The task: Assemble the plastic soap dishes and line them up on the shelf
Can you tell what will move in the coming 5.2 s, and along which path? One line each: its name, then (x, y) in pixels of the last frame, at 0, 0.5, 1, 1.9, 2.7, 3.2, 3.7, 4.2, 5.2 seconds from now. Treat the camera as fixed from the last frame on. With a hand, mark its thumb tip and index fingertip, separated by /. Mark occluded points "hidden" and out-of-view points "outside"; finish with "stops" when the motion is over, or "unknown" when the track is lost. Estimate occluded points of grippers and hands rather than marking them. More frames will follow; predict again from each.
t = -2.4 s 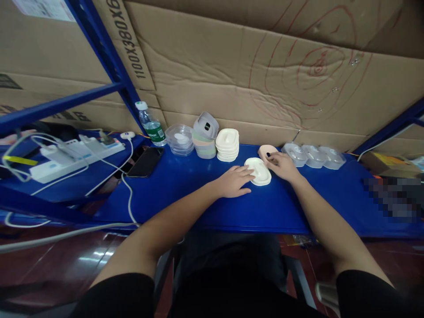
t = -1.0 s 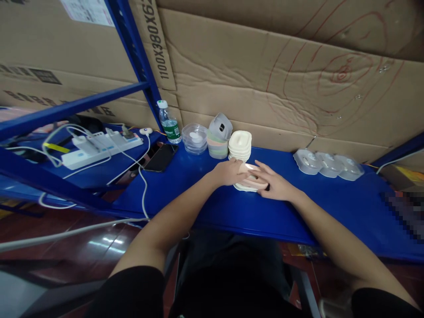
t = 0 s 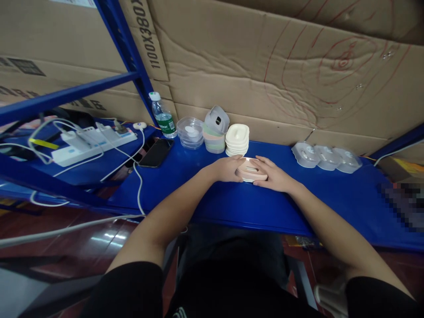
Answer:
pink slotted soap dish tray: (252, 170) (252, 171) (251, 171) (253, 170) (255, 170) (255, 170) (256, 171) (255, 169) (283, 152)
clear soap dish lid: (190, 129) (190, 129) (194, 130) (191, 129) (184, 94) (259, 160) (257, 165) (256, 166) (284, 150)
left hand: (242, 182)/(247, 162) (246, 183)/(250, 163) (193, 125)/(190, 121) (199, 136)/(188, 128) (202, 117)/(191, 105) (239, 140)/(240, 166) (251, 163)/(245, 156) (249, 163)/(241, 168) (252, 167)/(243, 168)
right hand: (254, 185)/(250, 159) (253, 188)/(248, 162) (255, 186)/(250, 163) (256, 186)/(252, 163) (259, 180)/(260, 150) (261, 175)/(277, 141) (264, 179)/(265, 155) (262, 182)/(259, 155) (275, 164)/(280, 148)

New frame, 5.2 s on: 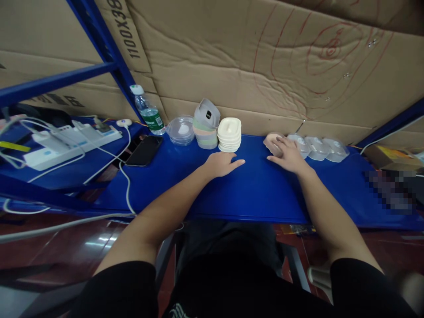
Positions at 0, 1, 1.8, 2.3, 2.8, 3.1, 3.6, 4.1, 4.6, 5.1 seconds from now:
cream soap dish base: (229, 129) (230, 132) (256, 170) (249, 170) (249, 170) (249, 170) (249, 170) (249, 170) hidden hidden
gray slotted soap dish tray: (207, 114) (207, 114) (207, 114) (207, 114) (206, 113) (209, 109) (256, 127) (254, 157) (247, 166) (248, 164)
left hand: (244, 161)/(235, 162) (226, 146)/(226, 138) (233, 163)/(241, 161) (225, 141)/(226, 135) (209, 130)/(205, 122) (210, 129)/(205, 125) (236, 142)/(234, 145) (238, 146)/(240, 150) (241, 165)/(235, 164) (191, 119)/(193, 120)
right hand: (267, 157)/(271, 140) (262, 159)/(264, 144) (265, 153)/(268, 136) (263, 154)/(265, 140) (263, 155)/(265, 141) (262, 156)/(264, 141) (262, 154)/(286, 124) (256, 175)/(256, 141) (252, 183)/(248, 151) (252, 181)/(249, 150)

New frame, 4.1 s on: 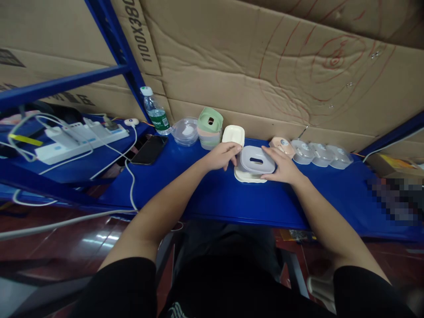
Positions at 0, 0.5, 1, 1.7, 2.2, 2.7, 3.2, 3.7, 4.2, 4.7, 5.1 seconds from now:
gray slotted soap dish tray: (256, 161) (250, 169) (250, 167) (251, 167) (252, 168) (252, 168) (252, 166) stops
clear soap dish lid: (186, 130) (186, 130) (186, 128) (186, 127) (237, 136) (253, 160) stops
left hand: (241, 149)/(243, 153) (244, 168)/(237, 167) (197, 121)/(199, 123) (181, 117)/(177, 120) (216, 120)/(218, 130) (245, 158)/(240, 156) (242, 162)/(232, 172) (242, 162)/(234, 169) (244, 165)/(236, 167) (245, 170)/(240, 159) (243, 170)/(239, 159)
right hand: (259, 178)/(259, 145) (254, 186)/(250, 155) (254, 184)/(252, 153) (257, 175)/(254, 151) (254, 176)/(271, 135) (257, 175)/(257, 147) (255, 178)/(251, 154) (255, 179)/(252, 152) (256, 177)/(255, 149) (256, 182)/(255, 150) (254, 178)/(250, 153)

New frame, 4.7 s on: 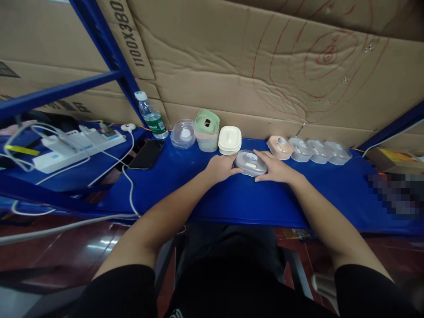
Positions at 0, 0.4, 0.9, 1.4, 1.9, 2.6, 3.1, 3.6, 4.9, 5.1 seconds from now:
gray slotted soap dish tray: (251, 164) (250, 163) (254, 160) (263, 155) (261, 152) (261, 146) stops
clear soap dish lid: (251, 162) (250, 161) (254, 157) (263, 153) (261, 149) (261, 144) stops
cream soap dish base: (230, 138) (230, 138) (230, 138) (230, 138) (229, 138) (242, 137) (237, 168) (234, 174) stops
green slotted soap dish tray: (207, 122) (207, 122) (207, 122) (207, 122) (207, 122) (207, 122) (207, 122) (206, 123) (247, 160) (242, 167)
left hand: (243, 171)/(238, 159) (241, 170)/(237, 159) (242, 173)/(234, 166) (241, 175)/(235, 167) (238, 161)/(234, 143) (234, 151)/(231, 146) (232, 172)/(226, 170) (208, 137)/(204, 127) (234, 156)/(235, 148) (229, 162)/(231, 165)
right hand: (254, 181)/(252, 150) (253, 177)/(248, 153) (254, 175)/(254, 148) (262, 165)/(259, 150) (262, 159)/(258, 153) (259, 162)/(256, 153) (262, 160)/(258, 157) (260, 163)/(257, 159) (258, 156)/(254, 150) (252, 162)/(255, 169)

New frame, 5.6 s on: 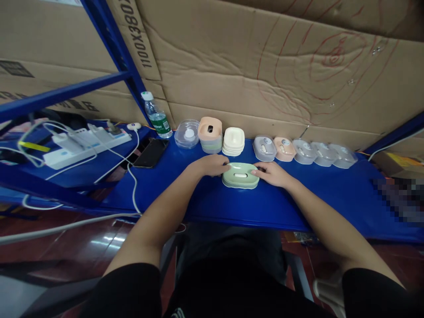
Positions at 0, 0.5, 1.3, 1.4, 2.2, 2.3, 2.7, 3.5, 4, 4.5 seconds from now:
clear soap dish lid: (188, 133) (191, 130) (187, 110) (211, 112) (245, 163) (243, 166) stops
left hand: (230, 169)/(227, 172) (199, 131)/(199, 130) (192, 121)/(186, 118) (207, 124)/(201, 121) (236, 152)/(233, 161) (237, 155)/(230, 166) (238, 160)/(226, 170) (234, 151)/(226, 157) (196, 142)/(194, 144) (193, 137)/(188, 137)
right hand: (250, 171)/(250, 171) (252, 172)/(250, 165) (255, 169)/(252, 159) (258, 165)/(257, 150) (259, 163)/(264, 173) (256, 166)/(263, 175) stops

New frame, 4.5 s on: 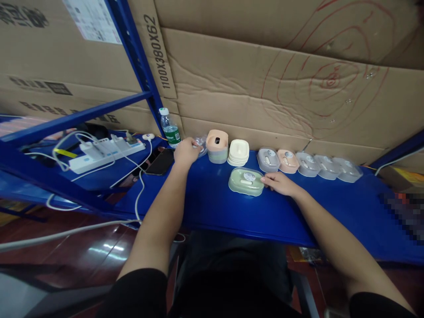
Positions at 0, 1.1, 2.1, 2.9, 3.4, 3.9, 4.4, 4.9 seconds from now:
green slotted soap dish tray: (246, 182) (246, 181) (346, 195) (369, 198) stops
clear soap dish lid: (247, 179) (246, 179) (348, 193) (370, 196) stops
clear soap dish lid: (199, 144) (224, 129) (197, 142) stops
cream soap dish base: (239, 150) (239, 150) (239, 150) (239, 150) (239, 144) (251, 170) (249, 185) (248, 185)
pink slotted soap dish tray: (217, 140) (217, 140) (217, 140) (217, 140) (217, 140) (217, 140) (216, 136) (249, 146)
left hand: (201, 147)/(197, 147) (218, 137)/(215, 137) (202, 147)/(199, 147) (203, 150)/(200, 149) (205, 149)/(203, 147) (207, 147)/(209, 137) (214, 147)/(212, 146) (232, 148)/(229, 158)
right hand: (259, 179)/(267, 187) (258, 186)/(265, 154) (341, 205)/(355, 190) (266, 171)/(268, 157) (244, 158)/(241, 157) (266, 181)/(258, 181) (264, 182)/(258, 183) (265, 159)/(268, 147)

